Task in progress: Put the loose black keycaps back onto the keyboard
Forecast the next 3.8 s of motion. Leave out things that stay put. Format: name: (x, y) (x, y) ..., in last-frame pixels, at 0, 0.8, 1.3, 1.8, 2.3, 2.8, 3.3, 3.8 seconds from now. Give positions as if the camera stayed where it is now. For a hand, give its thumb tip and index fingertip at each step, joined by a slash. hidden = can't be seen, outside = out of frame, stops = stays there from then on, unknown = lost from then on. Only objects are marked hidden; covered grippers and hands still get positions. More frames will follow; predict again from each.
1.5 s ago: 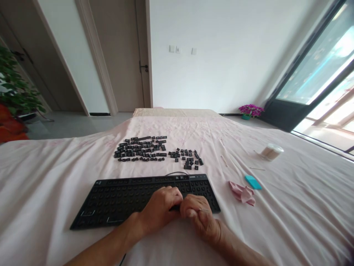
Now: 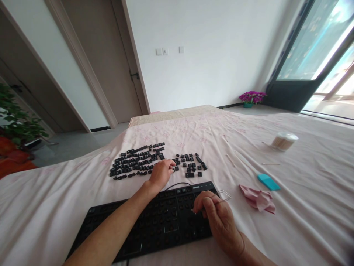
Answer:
wire keycap puller: (218, 197) (218, 196) (216, 198) (213, 212) (205, 243) (217, 234) (226, 201) (220, 195)
black keycap: hidden hidden hidden hidden hidden hidden (192, 232) (180, 169)
left hand: (172, 170)/(176, 167) (171, 172)/(176, 167) (173, 173)/(176, 168) (185, 227)/(189, 223) (196, 235)/(190, 230) (195, 233)/(192, 234) (198, 242)/(195, 235) (182, 170)/(183, 168)
right hand: (205, 197)/(198, 212) (204, 196)/(197, 212) (204, 199)/(197, 214) (201, 213)/(196, 232) (193, 241)/(194, 251) (205, 237)/(200, 249) (219, 200)/(211, 217) (213, 194)/(207, 211)

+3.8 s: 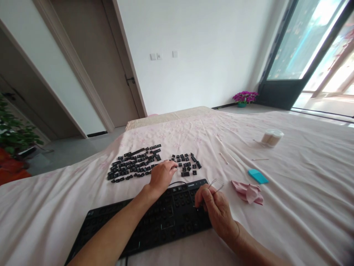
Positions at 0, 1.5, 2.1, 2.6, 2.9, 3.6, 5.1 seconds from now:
wire keycap puller: (210, 189) (199, 229) (197, 218) (201, 216) (199, 217) (208, 229) (230, 208)
left hand: (176, 169)/(178, 167) (193, 223)/(189, 226) (196, 224)/(187, 223) (194, 231)/(190, 228) (194, 227)/(188, 226) (195, 220)/(197, 223) (163, 174)/(164, 174)
right hand: (203, 188)/(199, 205) (191, 235)/(194, 241) (190, 227)/(196, 239) (190, 215)/(194, 234) (189, 221)/(194, 236) (199, 235)/(197, 240) (215, 184)/(220, 188)

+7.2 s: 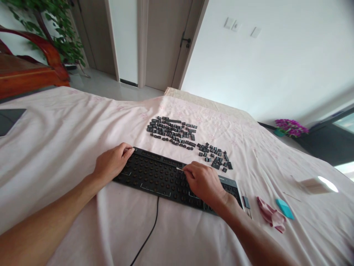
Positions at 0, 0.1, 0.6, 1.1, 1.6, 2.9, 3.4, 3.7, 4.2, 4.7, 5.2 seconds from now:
cotton swab: (183, 170) (183, 172) (179, 171) (183, 188) (173, 186) (163, 185) (156, 168) (155, 180) (154, 174) (146, 163) (139, 163)
right hand: (190, 171)/(186, 175) (189, 173)/(186, 178) (187, 173)/(182, 177) (190, 184)/(188, 191) (181, 187)/(181, 194) (170, 182)/(168, 189) (162, 167)/(161, 173) (162, 175)/(159, 181) (160, 174)/(159, 179) (152, 162)/(149, 166) (143, 157)/(139, 161)

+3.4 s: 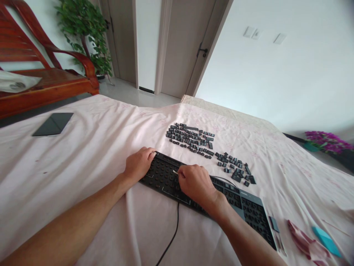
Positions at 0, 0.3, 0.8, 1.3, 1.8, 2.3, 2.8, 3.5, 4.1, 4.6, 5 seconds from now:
cotton swab: (178, 174) (177, 186) (176, 180) (168, 168) (162, 167) (165, 176) (204, 189) (188, 190) (197, 201) (252, 237) outside
left hand: (154, 152)/(156, 152) (154, 153)/(156, 152) (154, 152)/(156, 152) (154, 152)/(156, 152) (153, 152)/(155, 151) (153, 152)/(155, 153) (164, 153)/(163, 157) stops
right hand: (184, 174)/(182, 179) (185, 182)/(182, 188) (182, 180)/(180, 186) (174, 168)/(171, 171) (167, 163)/(162, 165) (167, 175)/(164, 177) (211, 188)/(204, 190) (192, 189)/(188, 193) (202, 201)/(195, 204) (261, 238)/(252, 239) (315, 244)/(309, 235)

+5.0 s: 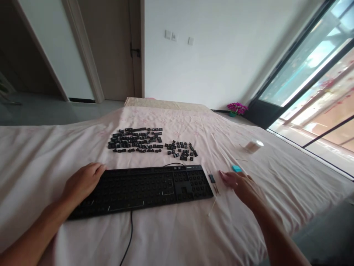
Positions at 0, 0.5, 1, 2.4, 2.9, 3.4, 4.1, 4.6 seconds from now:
pink cleaning cloth: (227, 178) (110, 186) (129, 177) (158, 182) (192, 182) (203, 187) (227, 169) (227, 169)
right hand: (228, 177)/(227, 173) (119, 186)/(115, 189) (143, 178)/(132, 182) (172, 189)/(156, 186) (199, 179)/(195, 183) (207, 191)/(202, 195) (227, 185)/(221, 185) (216, 205)/(211, 200)

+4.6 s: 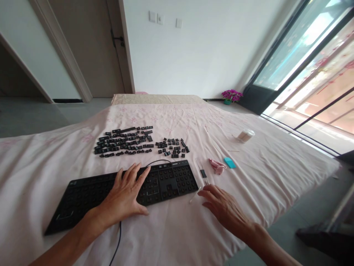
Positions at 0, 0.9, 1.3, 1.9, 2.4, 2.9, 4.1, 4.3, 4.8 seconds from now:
cotton swab: (195, 195) (195, 180) (190, 182) (201, 146) hidden hidden hidden hidden hidden
black keycap: hidden hidden hidden hidden hidden (161, 137) (163, 152) (167, 158) (168, 161)
left hand: (146, 208)/(149, 169) (142, 196)/(151, 165) (140, 199)/(152, 167) (151, 175)/(152, 164) (154, 167)/(154, 162) (153, 167)/(154, 161) (146, 158)/(150, 157) (147, 161)/(149, 162) (147, 161)/(148, 163)
right hand: (205, 201)/(201, 197) (205, 184)/(201, 189) (202, 180)/(197, 188) (203, 146)/(200, 146) (167, 136)/(167, 137) (162, 137)/(161, 138) (166, 153)/(163, 154) (169, 157)/(166, 158) (170, 160)/(168, 164)

